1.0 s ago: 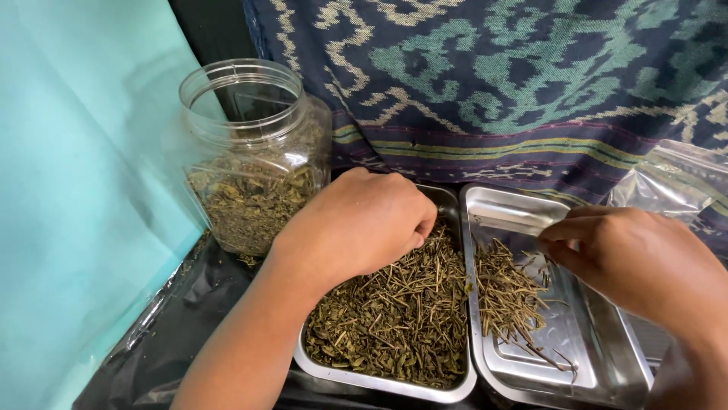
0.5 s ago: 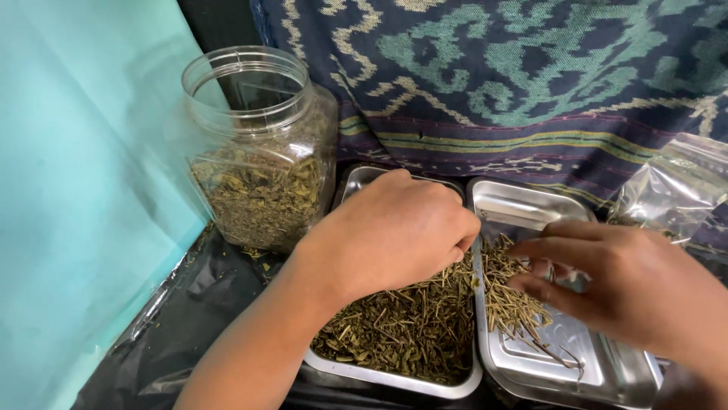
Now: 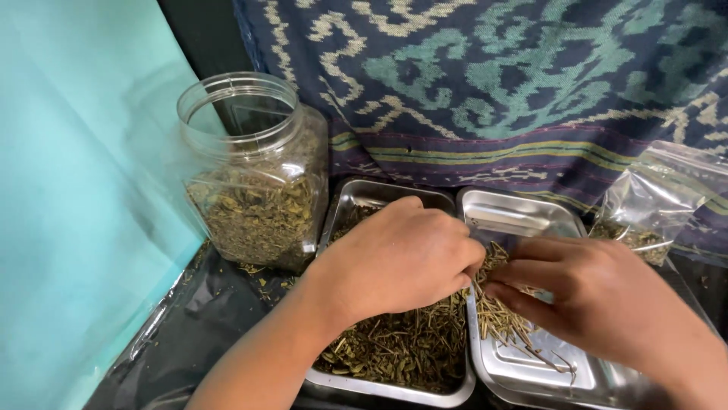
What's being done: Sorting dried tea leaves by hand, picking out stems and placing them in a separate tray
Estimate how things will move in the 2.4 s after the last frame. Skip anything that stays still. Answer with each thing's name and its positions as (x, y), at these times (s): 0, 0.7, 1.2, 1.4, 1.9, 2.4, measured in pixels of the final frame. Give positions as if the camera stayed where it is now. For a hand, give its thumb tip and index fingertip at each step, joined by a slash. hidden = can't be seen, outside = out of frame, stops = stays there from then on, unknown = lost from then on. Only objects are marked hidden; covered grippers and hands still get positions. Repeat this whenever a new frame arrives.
thin dried tea stem: hidden hidden (431, 268) (453, 262) hidden hidden
left hand: (469, 271)/(454, 274) (427, 259)/(427, 221) (410, 269)/(405, 249) (401, 284)/(385, 276) (409, 306)/(387, 299) (380, 280)/(383, 303)
right hand: (494, 298)/(493, 287) (451, 291)/(452, 274) (445, 282)/(451, 275) (470, 273)/(457, 265) (518, 267)/(506, 256) (523, 256)/(495, 248)

